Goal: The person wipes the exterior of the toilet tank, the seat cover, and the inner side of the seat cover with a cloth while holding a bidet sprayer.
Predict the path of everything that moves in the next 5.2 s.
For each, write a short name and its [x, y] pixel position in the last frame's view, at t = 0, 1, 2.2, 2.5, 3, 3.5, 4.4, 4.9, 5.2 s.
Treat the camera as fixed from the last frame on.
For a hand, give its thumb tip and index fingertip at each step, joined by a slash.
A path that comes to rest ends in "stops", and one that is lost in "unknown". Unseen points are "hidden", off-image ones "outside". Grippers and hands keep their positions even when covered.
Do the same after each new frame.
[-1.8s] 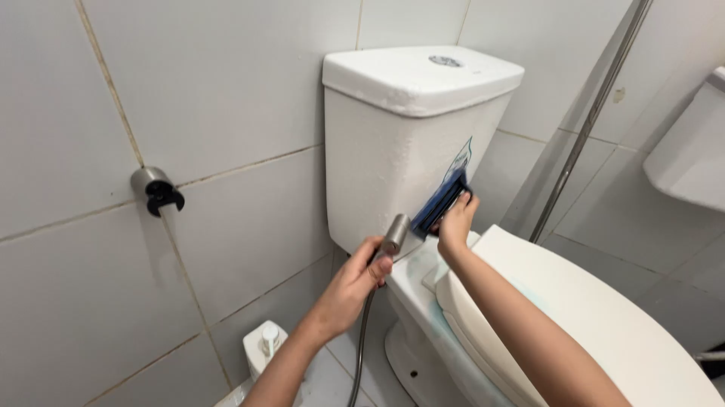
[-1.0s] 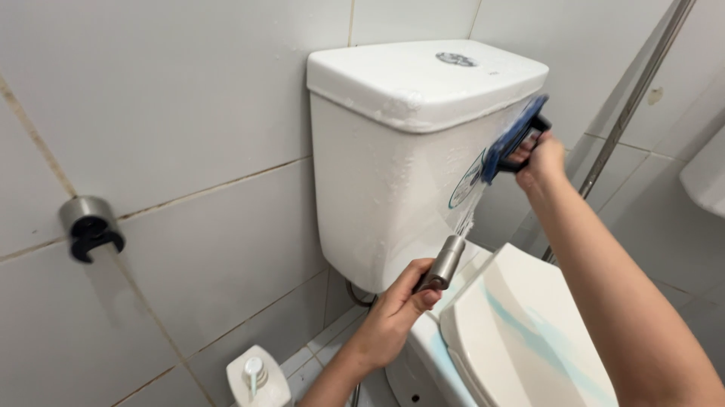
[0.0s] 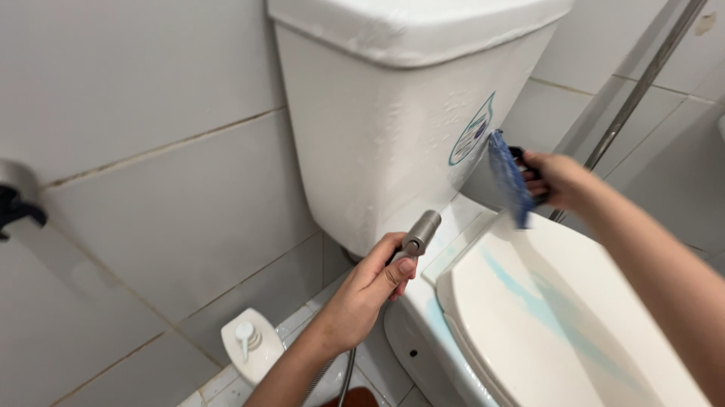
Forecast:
metal bidet sprayer: [415, 243] [381, 284] [375, 288] [402, 294] [379, 282] [395, 283] [402, 278] [406, 281] [396, 288]
blue scrub pad with black handle: [511, 179] [471, 233] [458, 260] [475, 254] [480, 243] [489, 236] [511, 208] [479, 217] [474, 217]
left hand: [409, 252]/[424, 257] [376, 292]/[387, 305] [370, 299]/[381, 307] [393, 304]/[404, 315] [373, 289]/[389, 302] [386, 294]/[401, 305] [395, 283]/[409, 294] [398, 288]/[410, 299] [390, 298]/[403, 303]
right hand: [528, 153]/[523, 165] [446, 216]/[456, 218] [438, 247]/[447, 239] [453, 242]/[463, 232] [450, 249]/[460, 237] [457, 229]/[471, 220] [489, 187]/[505, 192] [468, 204]/[477, 204] [468, 200]/[474, 206]

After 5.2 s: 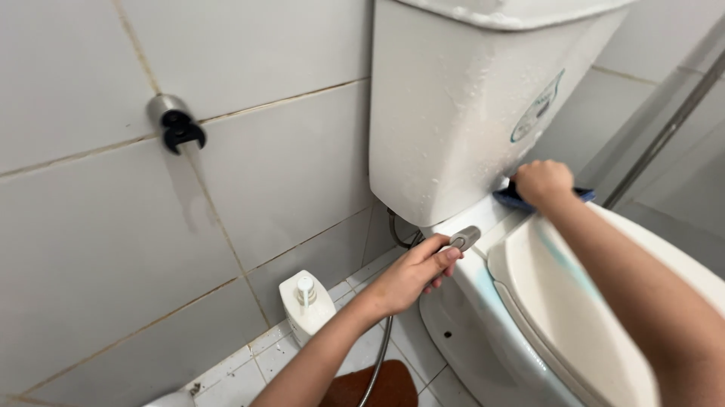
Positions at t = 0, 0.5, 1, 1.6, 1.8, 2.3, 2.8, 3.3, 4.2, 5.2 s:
metal bidet sprayer: [458, 242] [432, 241] [456, 252] [481, 283] [473, 276] [473, 275] [476, 265] [501, 295] [547, 310] [560, 276]
blue scrub pad with black handle: [523, 200] [493, 252] [491, 289] [574, 262] [548, 273] [539, 304] [545, 265] [591, 282] [720, 326] [638, 244]
left hand: [454, 247]/[460, 259] [428, 247]/[433, 262] [451, 257]/[459, 268] [484, 289]/[488, 300] [472, 283]/[480, 296] [472, 278]/[481, 295] [475, 268]/[482, 284] [499, 300]/[505, 314] [554, 315]/[552, 332] [564, 274]/[573, 300]
right hand: [519, 183]/[524, 189] [470, 239]/[485, 232] [482, 292]/[482, 268] [582, 246]/[586, 246] [563, 263]/[568, 263] [553, 284]/[565, 281] [477, 274]/[504, 282] [593, 271]/[601, 274] [722, 296]/outside [627, 213]/[623, 217]

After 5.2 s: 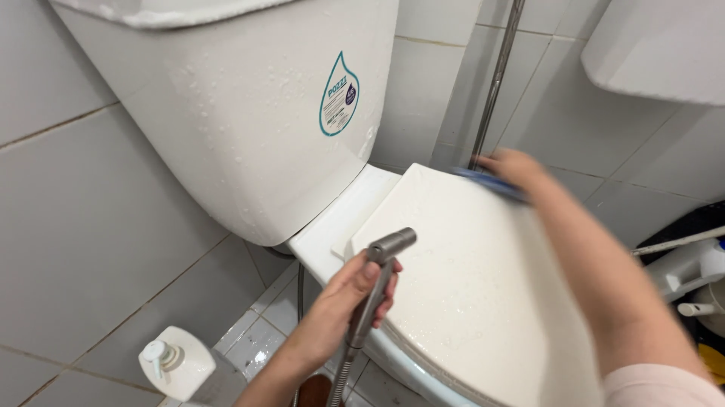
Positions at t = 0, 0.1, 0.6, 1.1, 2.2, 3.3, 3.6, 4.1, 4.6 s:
metal bidet sprayer: [381, 258] [367, 256] [373, 264] [387, 273] [402, 362] [274, 308] [269, 286] [247, 279] [203, 275]
blue scrub pad with black handle: [496, 184] [568, 211] [489, 178] [445, 163] [458, 352] [450, 376] [356, 262] [342, 264] [390, 316]
left hand: [374, 257]/[405, 275] [355, 256]/[388, 274] [367, 263]/[393, 280] [384, 280]/[408, 289] [384, 373]/[413, 365] [264, 311]/[294, 320] [259, 297]/[288, 302] [237, 289]/[272, 290] [193, 283]/[233, 290]
right hand: [479, 159]/[480, 163] [522, 191]/[527, 203] [460, 165]/[467, 172] [427, 140]/[435, 149] [454, 337]/[465, 325] [408, 405]/[404, 369] [321, 281]/[320, 269] [315, 288]/[305, 268] [366, 342]/[349, 314]

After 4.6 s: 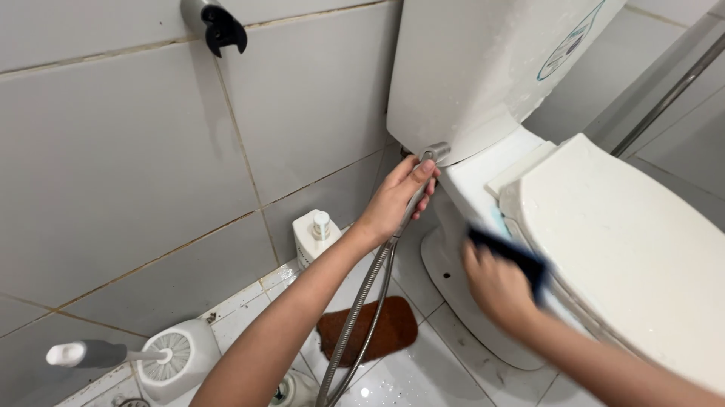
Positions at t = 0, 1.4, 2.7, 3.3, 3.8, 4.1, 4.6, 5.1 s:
metal bidet sprayer: [428, 158] [471, 182] [452, 174] [448, 173] [450, 177] [455, 179] [467, 186] [469, 189]
blue scrub pad with black handle: [512, 258] [527, 276] [472, 204] [512, 179] [510, 178] [520, 173] [519, 188] [549, 175]
left hand: [429, 160]/[436, 180] [474, 186]/[475, 204] [453, 178]/[454, 198] [449, 175]/[450, 195] [453, 180]/[453, 200] [456, 184]/[457, 202] [470, 191]/[468, 208] [472, 192]/[469, 209]
right hand: [481, 273]/[472, 246] [495, 268]/[513, 266] [475, 168]/[483, 170] [491, 168]/[505, 159] [494, 165]/[505, 156] [498, 169]/[511, 158] [493, 182]/[505, 169] [488, 175]/[499, 172]

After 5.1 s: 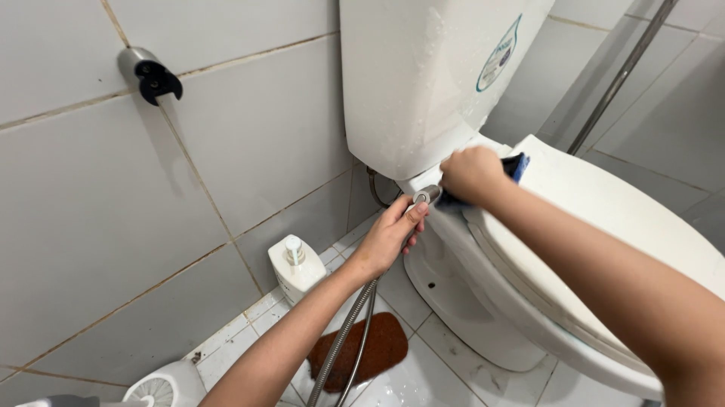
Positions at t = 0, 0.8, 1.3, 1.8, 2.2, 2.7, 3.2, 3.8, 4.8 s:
metal bidet sprayer: [421, 199] [422, 193] [418, 190] [429, 197] [430, 198] [431, 197] [445, 192] [447, 184] [448, 202]
blue scrub pad with black handle: [504, 175] [464, 189] [487, 181] [478, 185] [481, 175] [483, 172] [487, 174] [516, 139] [503, 151]
left hand: [423, 203]/[425, 218] [423, 195]/[428, 208] [420, 194]/[426, 208] [432, 199]/[436, 210] [434, 201]/[436, 213] [435, 200]/[437, 213] [450, 195]/[452, 205] [451, 185]/[453, 199] [452, 204]/[453, 219]
right hand: [448, 182]/[459, 178] [440, 171]/[456, 169] [428, 180]/[439, 179] [453, 180]/[460, 170] [463, 173]/[477, 159] [462, 173]/[468, 159] [465, 181]/[471, 167] [502, 139]/[511, 122] [480, 156]/[485, 142]

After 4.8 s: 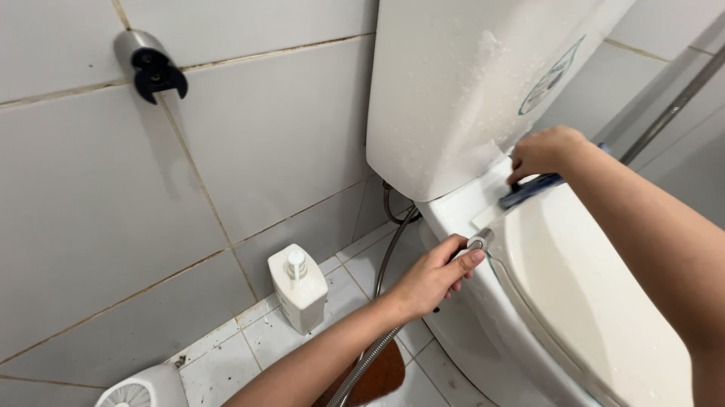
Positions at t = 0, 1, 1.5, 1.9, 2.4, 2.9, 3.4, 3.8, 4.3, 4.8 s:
metal bidet sprayer: [476, 244] [483, 258] [475, 265] [471, 256] [468, 240] [478, 232] [475, 227] [474, 227] [467, 231] [468, 228]
blue scrub pad with black handle: [537, 185] [514, 203] [545, 260] [535, 233] [538, 188] [561, 169] [561, 165] [528, 194] [531, 182] [511, 195]
left hand: [482, 251]/[477, 261] [491, 273]/[476, 265] [483, 277]/[472, 278] [477, 268]/[469, 268] [473, 249]/[468, 254] [484, 235]/[478, 249] [481, 232]/[475, 247] [481, 235]/[473, 242] [473, 239]/[467, 246] [476, 235]/[465, 249]
right hand: [510, 188]/[518, 172] [493, 200]/[506, 189] [483, 272]/[501, 263] [482, 250]/[491, 240] [503, 182]/[522, 175] [525, 162]/[541, 155] [557, 155]/[543, 151] [494, 184]/[508, 178] [504, 167]/[527, 168] [483, 181]/[500, 179]

